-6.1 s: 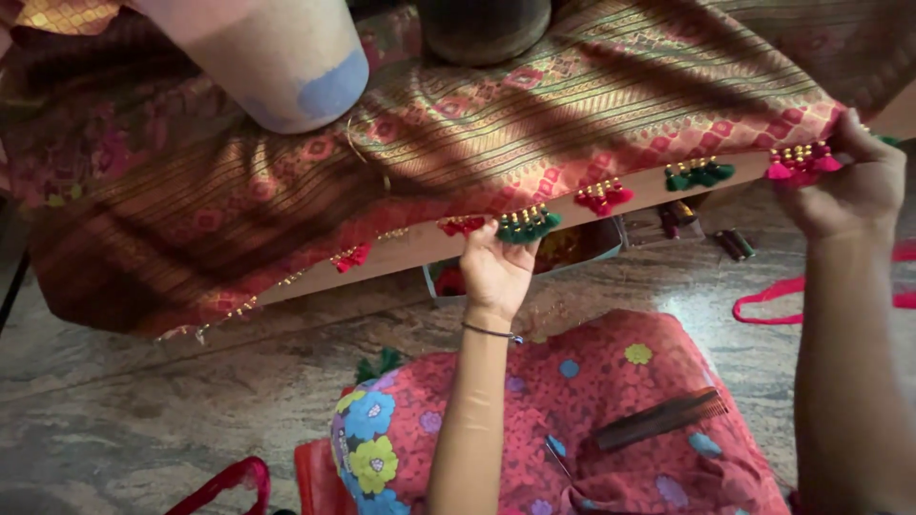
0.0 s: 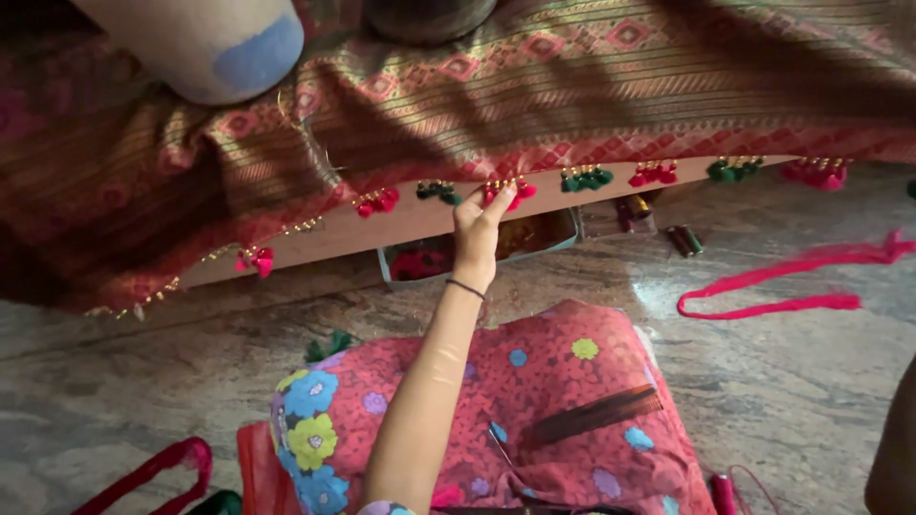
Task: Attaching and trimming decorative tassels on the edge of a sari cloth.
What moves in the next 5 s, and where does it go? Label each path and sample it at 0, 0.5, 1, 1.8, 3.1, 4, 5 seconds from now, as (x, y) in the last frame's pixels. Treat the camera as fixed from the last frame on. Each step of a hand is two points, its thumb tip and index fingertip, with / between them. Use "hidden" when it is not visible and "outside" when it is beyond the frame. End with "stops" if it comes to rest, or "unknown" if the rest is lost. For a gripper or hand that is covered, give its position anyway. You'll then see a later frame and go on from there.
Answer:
red and gold sari with tassels: (429, 117) (416, 109) (405, 108) (398, 109) (399, 103) (403, 117) (369, 125)
left hand: (510, 190)/(518, 185) (497, 174)/(503, 174) (486, 172)/(494, 166) (432, 178)/(461, 158) (321, 208)/(357, 168) (318, 212)/(343, 197) (330, 231)/(341, 225)

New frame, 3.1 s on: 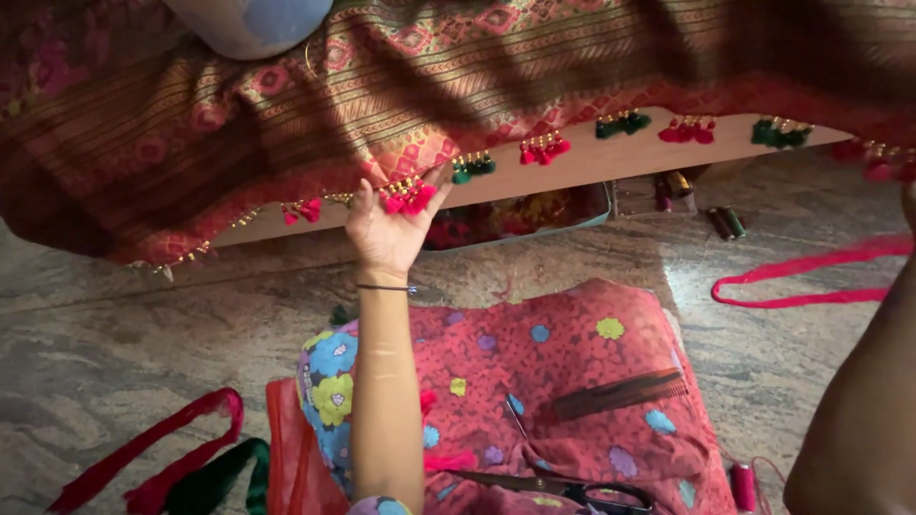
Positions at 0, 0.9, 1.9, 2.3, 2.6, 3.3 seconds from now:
red and gold sari with tassels: (444, 83) (446, 98) (409, 105) (406, 98) (389, 108) (393, 105)
left hand: (357, 189)/(395, 149) (354, 192)/(379, 179) (362, 212)/(373, 207) (369, 227)/(384, 210) (361, 216)/(367, 186) (376, 196)/(394, 176)

